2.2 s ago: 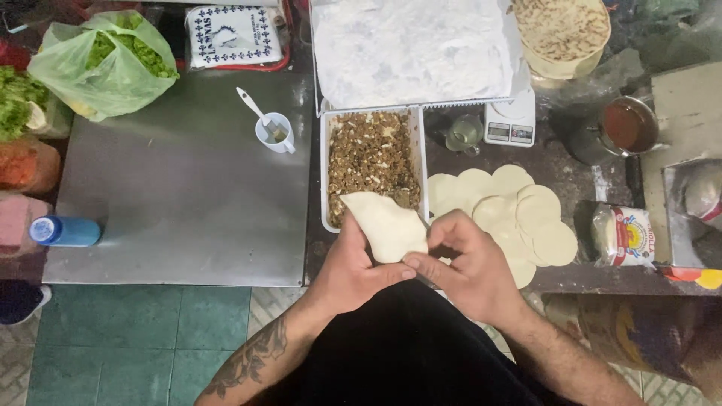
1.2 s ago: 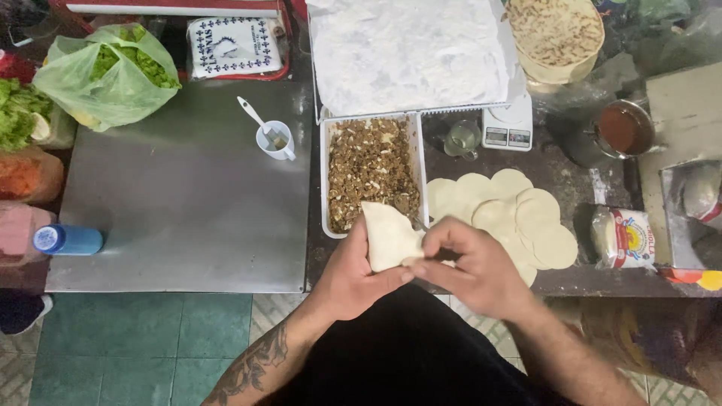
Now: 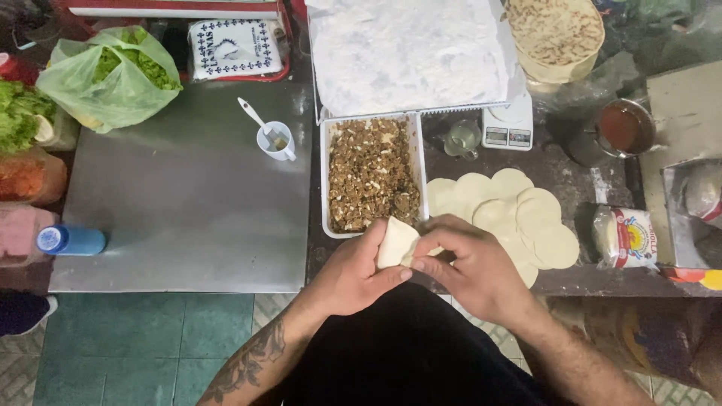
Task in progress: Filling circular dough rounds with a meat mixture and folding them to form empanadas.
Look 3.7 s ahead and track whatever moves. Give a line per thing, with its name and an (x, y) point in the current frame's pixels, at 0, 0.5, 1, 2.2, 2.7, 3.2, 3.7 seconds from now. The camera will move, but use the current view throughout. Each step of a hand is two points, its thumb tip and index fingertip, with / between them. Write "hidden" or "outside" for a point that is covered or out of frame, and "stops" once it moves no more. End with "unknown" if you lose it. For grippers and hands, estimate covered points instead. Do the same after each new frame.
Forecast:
crimped half-moon empanada: (397, 244) (398, 245) (401, 244) (379, 241) (356, 102) (352, 99) (350, 99)
left hand: (412, 272)/(399, 237) (413, 270)/(396, 246) (412, 266)/(398, 244) (389, 232)/(389, 229) (358, 118)/(360, 101) (344, 105)/(343, 96) (369, 222)/(366, 211)
right hand: (413, 266)/(418, 256) (413, 265)/(420, 254) (407, 260)/(418, 249) (392, 234)/(395, 220) (452, 202)/(453, 197) (475, 231)/(484, 230) (505, 203)/(507, 200)

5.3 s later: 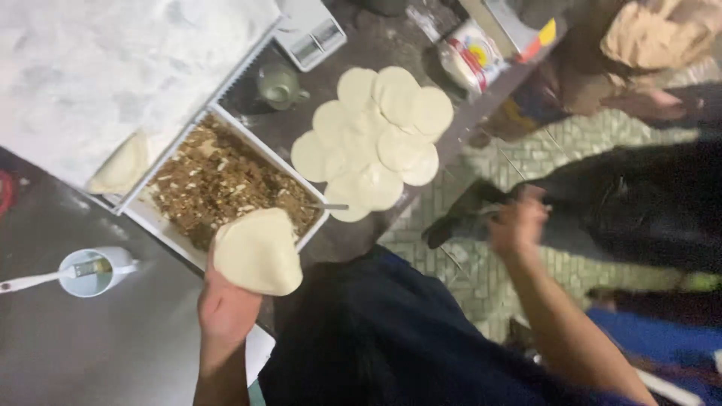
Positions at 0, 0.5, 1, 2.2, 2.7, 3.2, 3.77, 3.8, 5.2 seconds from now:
pale empanada dough round: (259, 251) (190, 269) (217, 273) (383, 174) (314, 198) (159, 364) (143, 376) (147, 373) (172, 341)
metal spoon: (326, 206) (326, 206) (326, 206) hidden hidden (302, 192) (265, 255) stops
left hand: (212, 274)/(232, 223) (129, 314)/(147, 254) (162, 303)/(189, 248) (357, 175)/(362, 159) (279, 215)/(310, 170) (117, 378)/(138, 321) (99, 399)/(114, 346) (104, 394)/(118, 343) (115, 378)/(145, 311)

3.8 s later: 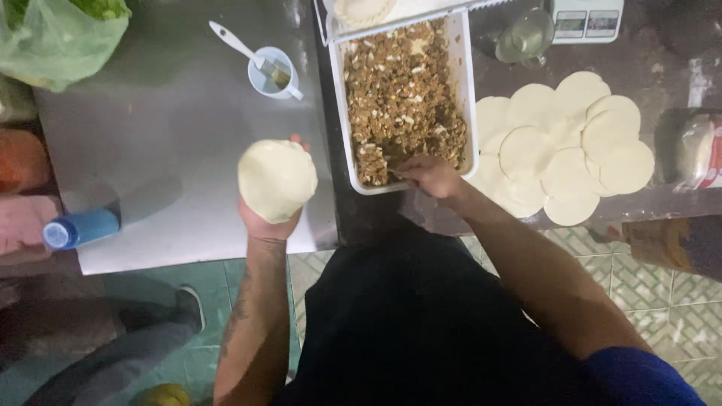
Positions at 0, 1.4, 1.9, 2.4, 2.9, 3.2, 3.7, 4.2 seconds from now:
pale empanada dough round: (276, 179) (313, 172) (337, 167) (414, 143) (398, 151) (385, 147) (354, 172) (327, 209)
metal spoon: (393, 170) (384, 168) (418, 167) (436, 172) (419, 165) (418, 161) (457, 186) hidden
left hand: (244, 168)/(276, 141) (264, 162)/(313, 133) (296, 148)/(337, 130) (375, 110)/(430, 97) (366, 128)/(414, 111) (347, 124)/(401, 111) (291, 162)/(366, 127) (366, 228)/(355, 180)
right hand: (410, 180)/(399, 173) (395, 180)/(395, 182) (434, 181)/(427, 177) (458, 198)/(445, 173) (435, 191)/(426, 173) (437, 193)/(424, 175) (446, 183)/(462, 165) (380, 266)/(419, 221)

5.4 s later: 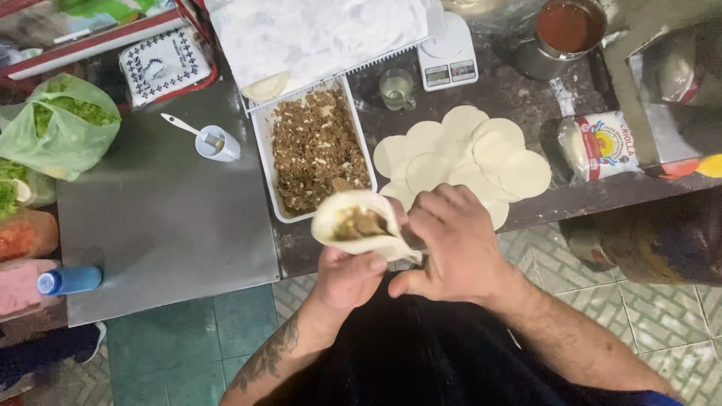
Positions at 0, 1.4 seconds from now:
pale empanada dough round: (361, 226) (354, 284)
left hand: (380, 256)/(384, 207) (359, 319)/(370, 263)
right hand: (382, 284)/(414, 230) (341, 301)/(366, 282)

